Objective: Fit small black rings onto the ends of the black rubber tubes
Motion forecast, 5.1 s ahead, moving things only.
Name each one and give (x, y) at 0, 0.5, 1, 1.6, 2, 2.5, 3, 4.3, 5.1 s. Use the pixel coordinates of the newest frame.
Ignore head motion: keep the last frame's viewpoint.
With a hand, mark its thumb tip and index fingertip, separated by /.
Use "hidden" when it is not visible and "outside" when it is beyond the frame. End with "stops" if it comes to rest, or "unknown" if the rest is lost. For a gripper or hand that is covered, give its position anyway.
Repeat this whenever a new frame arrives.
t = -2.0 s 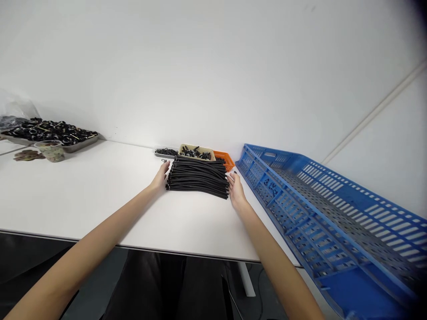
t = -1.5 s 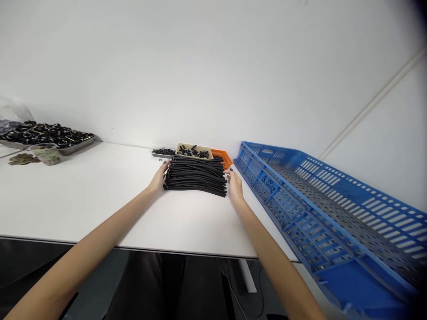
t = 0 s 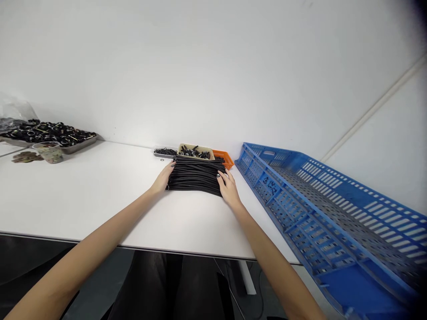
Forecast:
right hand: (219, 175)/(217, 171) (219, 175)/(217, 172) (226, 172)/(225, 170) (228, 172)/(226, 170) (229, 173)/(223, 172) (229, 172)/(224, 171) (230, 172)/(223, 170) (229, 171)/(224, 170) (221, 174)/(215, 174)

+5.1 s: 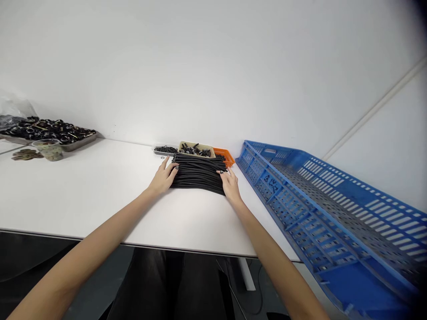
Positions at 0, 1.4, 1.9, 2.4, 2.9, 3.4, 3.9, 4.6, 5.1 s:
left hand: (176, 168)/(179, 165) (181, 166)/(176, 159) (179, 164)/(175, 160) (178, 163)/(176, 159) (176, 160)/(173, 158) (176, 159)/(172, 162) (172, 158)/(171, 160) (174, 161)/(171, 155) (175, 159)/(170, 155)
right hand: (221, 171)/(216, 172) (209, 175)/(208, 169) (209, 175)/(208, 169) (209, 176)/(208, 169) (207, 172)/(206, 167) (200, 166)/(197, 165) (200, 167)/(197, 164) stops

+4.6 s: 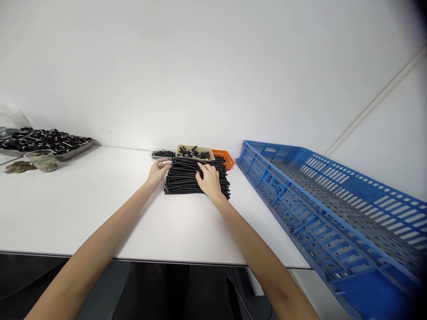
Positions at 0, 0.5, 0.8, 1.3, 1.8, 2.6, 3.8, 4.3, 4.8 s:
right hand: (199, 172)/(197, 163) (199, 172)/(196, 165) (200, 171)/(197, 166) (209, 170)/(205, 164) (207, 172)/(200, 170) (208, 171)/(203, 166) (210, 170)/(207, 164) stops

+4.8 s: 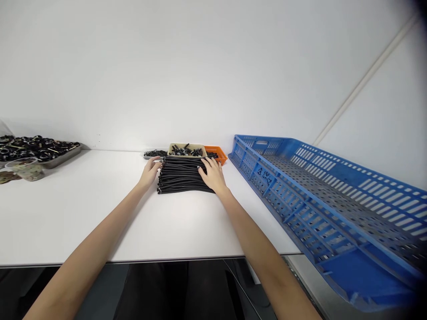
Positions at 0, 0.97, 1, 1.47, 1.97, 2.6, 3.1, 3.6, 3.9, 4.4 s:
right hand: (200, 167)/(201, 159) (196, 167)/(197, 158) (196, 167)/(197, 159) (196, 168)/(195, 159) (191, 171)/(190, 161) (214, 159)/(216, 153) unknown

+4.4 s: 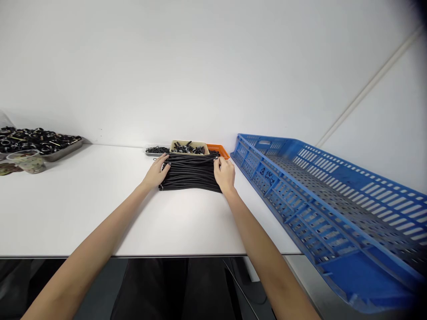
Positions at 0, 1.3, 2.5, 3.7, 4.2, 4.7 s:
left hand: (169, 164)/(171, 156) (170, 165)/(174, 158) (164, 161)/(168, 155) (164, 163)/(165, 163) stops
right hand: (217, 159)/(214, 164) (208, 163)/(204, 162) (225, 161)/(218, 161) (218, 166)/(219, 167) stops

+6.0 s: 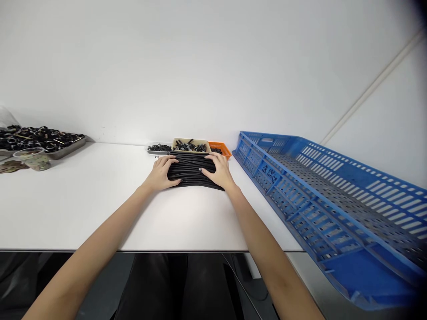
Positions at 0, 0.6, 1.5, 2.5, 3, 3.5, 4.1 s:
left hand: (181, 180)/(180, 163) (180, 185)/(181, 162) (158, 159)/(161, 154) (169, 160)/(176, 158) (173, 167)/(173, 160) (185, 188)/(188, 186) (188, 188)/(188, 190)
right hand: (202, 169)/(204, 158) (201, 176)/(202, 160) (233, 158)/(226, 158) (226, 155)/(216, 159) (229, 157)/(222, 156) stops

